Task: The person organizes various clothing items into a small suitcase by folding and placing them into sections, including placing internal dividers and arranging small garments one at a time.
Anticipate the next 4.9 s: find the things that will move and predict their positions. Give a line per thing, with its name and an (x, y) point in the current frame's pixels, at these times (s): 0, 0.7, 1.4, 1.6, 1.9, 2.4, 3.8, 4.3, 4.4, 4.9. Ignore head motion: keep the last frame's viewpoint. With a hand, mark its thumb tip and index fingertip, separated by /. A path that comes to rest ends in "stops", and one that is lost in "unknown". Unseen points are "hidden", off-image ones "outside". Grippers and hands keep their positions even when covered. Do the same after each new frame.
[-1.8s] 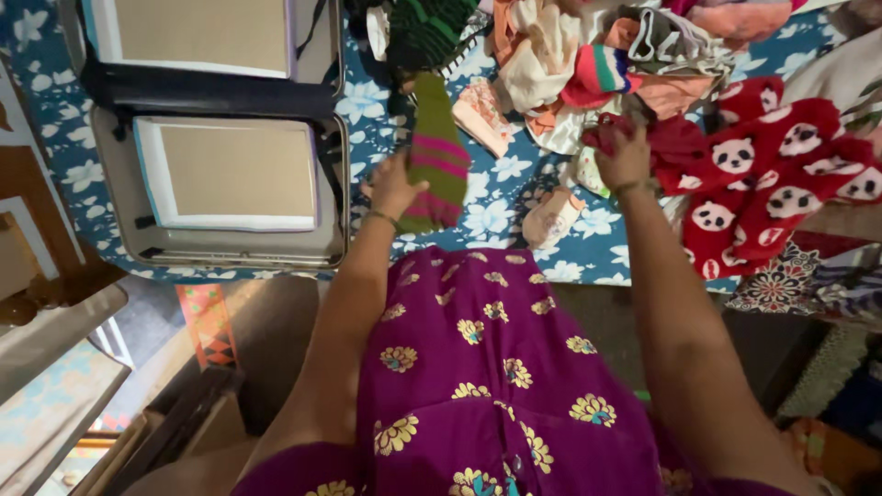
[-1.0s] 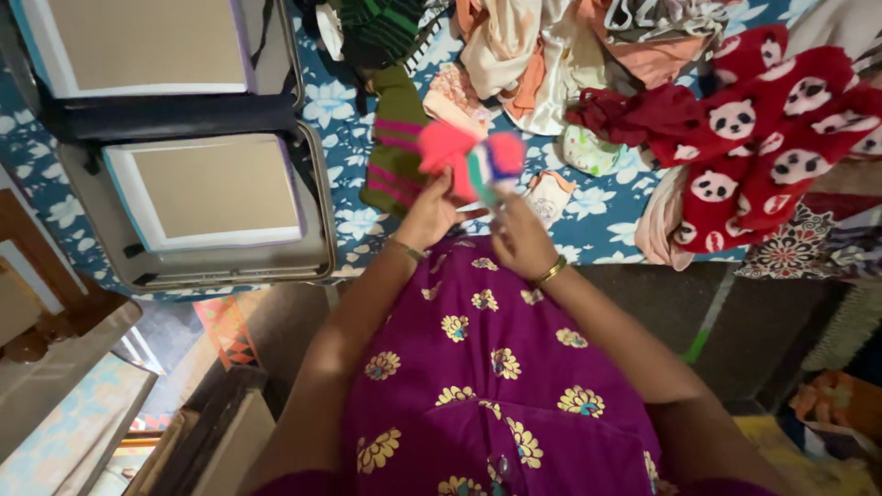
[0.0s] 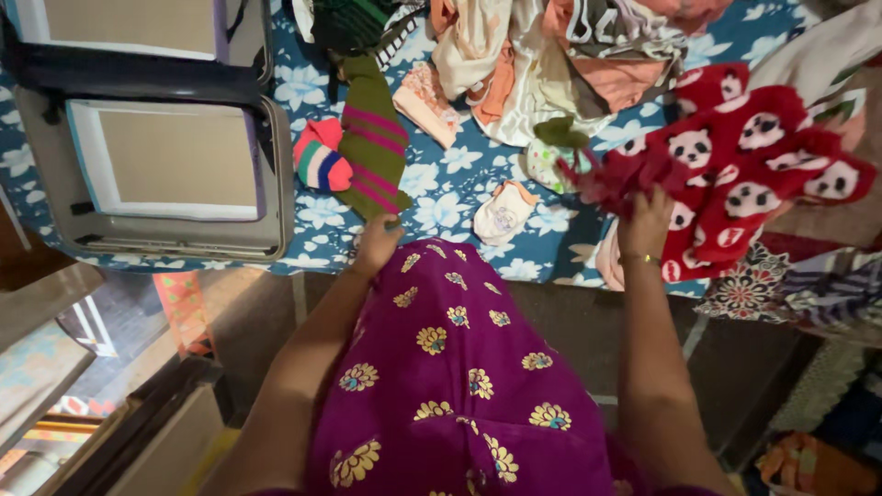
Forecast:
maroon garment: (631, 176) (595, 203) stops
pale yellow underwear: hidden hidden (536, 85) (518, 80) (457, 185) (358, 213) (421, 193) (405, 200) (340, 227) (349, 228)
lilac underwear: hidden hidden hidden hidden (445, 193) (315, 252) (308, 224) (356, 217) (331, 183) (315, 165)
olive grey underwear with white trim: (620, 28) outside (603, 97) (544, 135) (433, 221) (300, 309) (301, 303) (356, 295) (366, 294) (415, 290)
left hand: (401, 228)/(392, 215) (411, 228)/(408, 218) (406, 220)/(405, 210) (411, 220)/(412, 205) (409, 218)/(425, 212) (305, 214)/(343, 208) (286, 265)/(287, 208) (345, 257)/(340, 199) (353, 252)/(346, 197) (348, 246)/(340, 190)
right hand: (620, 210)/(630, 193) (597, 35)/outside (644, 106)/(652, 80) (587, 163)/(590, 130) (461, 252)/(460, 226) (335, 326)/(314, 308) (445, 221)/(453, 159) (377, 286)/(392, 242) (336, 325)/(330, 276) (343, 310)/(343, 284)

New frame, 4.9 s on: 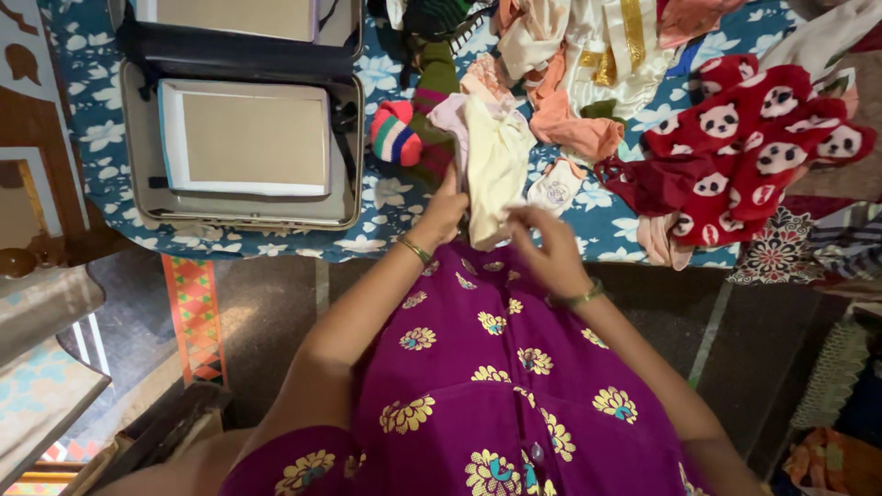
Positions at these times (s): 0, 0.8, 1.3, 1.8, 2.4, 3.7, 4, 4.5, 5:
pale yellow underwear: (496, 168) hidden hidden hidden (637, 129) (553, 170) (550, 162) (538, 149) (571, 179)
lilac underwear: (452, 121) (595, 188) (676, 166) (632, 175) (649, 171) (523, 120) (530, 107) (530, 98) (508, 138)
olive grey underwear with white trim: (540, 234) (618, 224) (644, 174) (596, 175) (538, 164) (508, 205) (508, 209) (508, 216) (509, 222)
left hand: (477, 197)/(470, 146) (539, 251)/(566, 238) (624, 206)/(599, 161) (561, 188)/(557, 187) (509, 177)/(518, 169) (489, 157)/(513, 152) (485, 158)/(507, 152) (482, 161)/(504, 162) (481, 155)/(506, 150)
right hand: (511, 230)/(506, 209) (598, 221)/(585, 212) (614, 205)/(608, 195) (598, 208)/(590, 188) (622, 193)/(623, 176) (538, 193)/(548, 178) (536, 192)/(538, 177) (497, 204)/(499, 176) (585, 183)/(598, 151)

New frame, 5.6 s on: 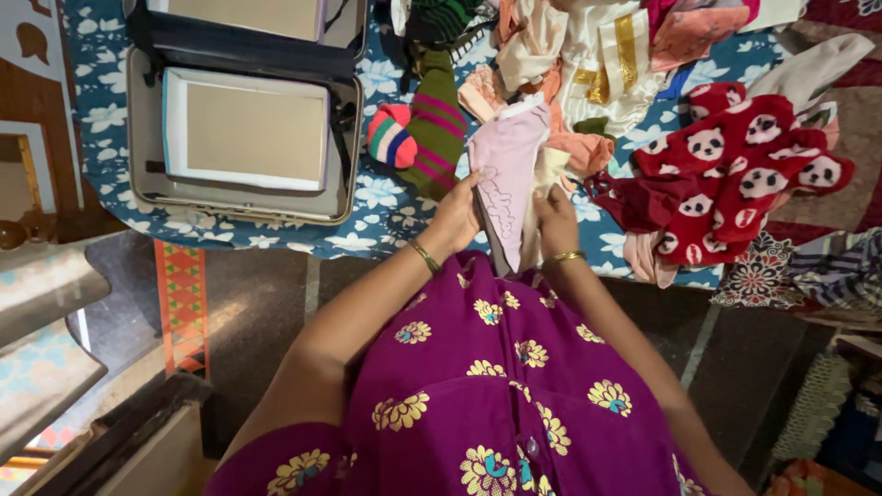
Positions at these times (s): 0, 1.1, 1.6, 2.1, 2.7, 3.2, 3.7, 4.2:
pale yellow underwear: (549, 176) (508, 163) (638, 208) (765, 187) (712, 186) (704, 183) stops
lilac underwear: (507, 172) (500, 196) (601, 225) (670, 191) (757, 148) stops
olive grey underwear with white trim: (489, 237) (510, 211) (596, 255) (677, 199) (779, 130) (778, 128) hidden hidden
peach underwear: (582, 149) (582, 149) (582, 149) (594, 122) (642, 149) (633, 181) (721, 212) (745, 186)
left hand: (476, 175)/(499, 176) (506, 185)/(504, 187) (549, 191)/(550, 190) (551, 158)/(558, 155) (590, 197)/(599, 191) (606, 239)/(633, 208) (565, 246)/(591, 225) (527, 217)/(538, 209)
right hand: (540, 194)/(538, 190) (490, 232)/(527, 178) (611, 254)/(619, 234) (716, 216)/(761, 193) (726, 191)/(756, 168) (619, 210)/(613, 212) (732, 220)/(752, 207) (696, 201)/(717, 185)

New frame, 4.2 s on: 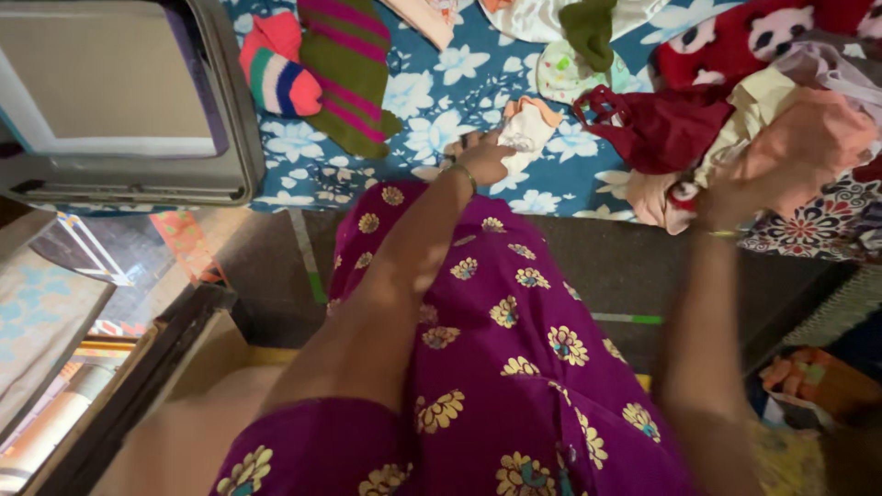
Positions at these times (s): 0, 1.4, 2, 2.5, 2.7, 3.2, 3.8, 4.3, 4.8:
peach underwear: (806, 145) (794, 172) stops
small white garment with peach trim: (526, 131) (428, 202) (415, 201) (383, 201) (384, 202) (384, 197) (401, 206) (415, 204) (441, 208)
left hand: (501, 173)/(517, 159) (375, 229)/(385, 214) (357, 208)/(352, 187) (352, 191)/(360, 172) (354, 194)/(365, 176) (331, 204)/(327, 179) (342, 225)/(336, 186) (364, 239)/(364, 184) (390, 213)/(413, 188)
right hand: (735, 150)/(769, 131) (473, 181)/(460, 174) (457, 206)/(455, 187) (419, 233)/(392, 208) (406, 229)/(390, 199) (417, 226)/(410, 188) (430, 211)/(434, 191) (437, 217)/(444, 201) (465, 227)/(467, 212)

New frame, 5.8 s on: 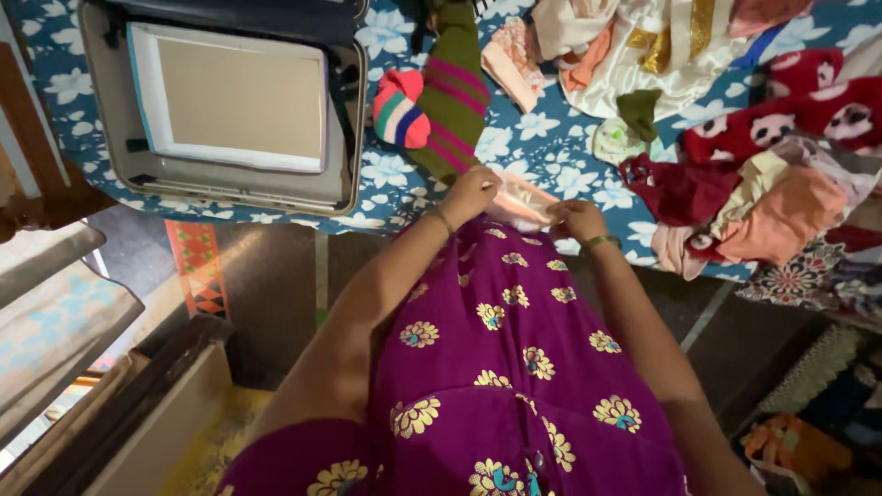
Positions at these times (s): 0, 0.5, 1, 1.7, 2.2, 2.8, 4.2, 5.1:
small white garment with peach trim: (524, 200) (514, 163) stops
cream white baby garment: (572, 23) (588, 8) (591, 74) (512, 192) (503, 180) (518, 226) (480, 220) (483, 148)
left hand: (494, 187)/(498, 180) (464, 200)/(465, 183) (499, 165)/(503, 158) (441, 191)/(495, 156) (460, 204)/(498, 171) (484, 267)/(530, 213) (377, 224)/(403, 214) (411, 193)/(409, 157)
right hand: (560, 207)/(554, 206) (564, 64)/(563, 38) (656, 101)/(662, 77) (599, 232)/(585, 215) (585, 236)/(587, 212) (563, 196)/(554, 205) (579, 185)/(574, 141) (531, 206)/(534, 195)

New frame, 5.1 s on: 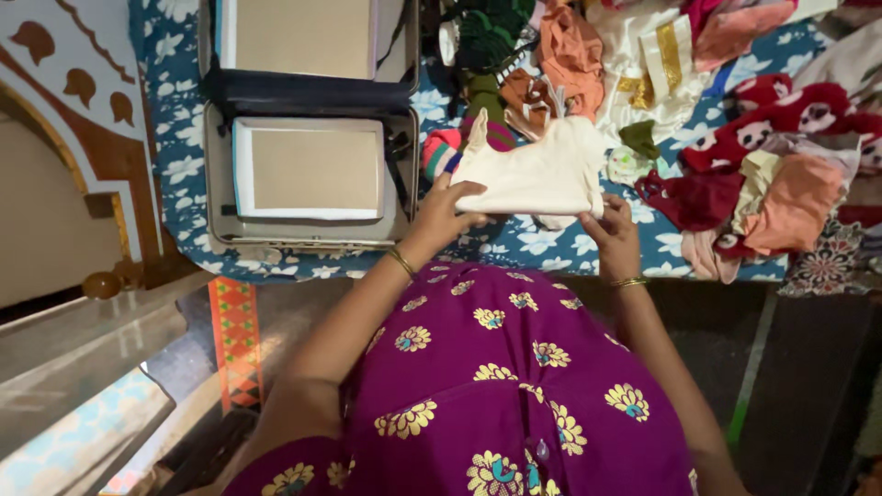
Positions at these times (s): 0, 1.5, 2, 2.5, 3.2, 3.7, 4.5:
cream white baby garment: (533, 175) (572, 211) (579, 200) stops
rust orange garment with white trim: (529, 99) (529, 99) (536, 64) (515, 38) (558, 179) (564, 190) (574, 224)
left hand: (479, 214)/(475, 185) (490, 224)/(495, 212) (487, 230)/(489, 220) (487, 169)/(473, 149) (499, 216)/(496, 202) (496, 205)/(496, 184) (533, 235)/(552, 209)
right hand: (581, 219)/(582, 211) (586, 238)/(598, 224) (554, 119)/(574, 88) (575, 86)/(570, 90) (607, 206)/(607, 193) (575, 236)/(573, 223) (587, 248)/(585, 239)

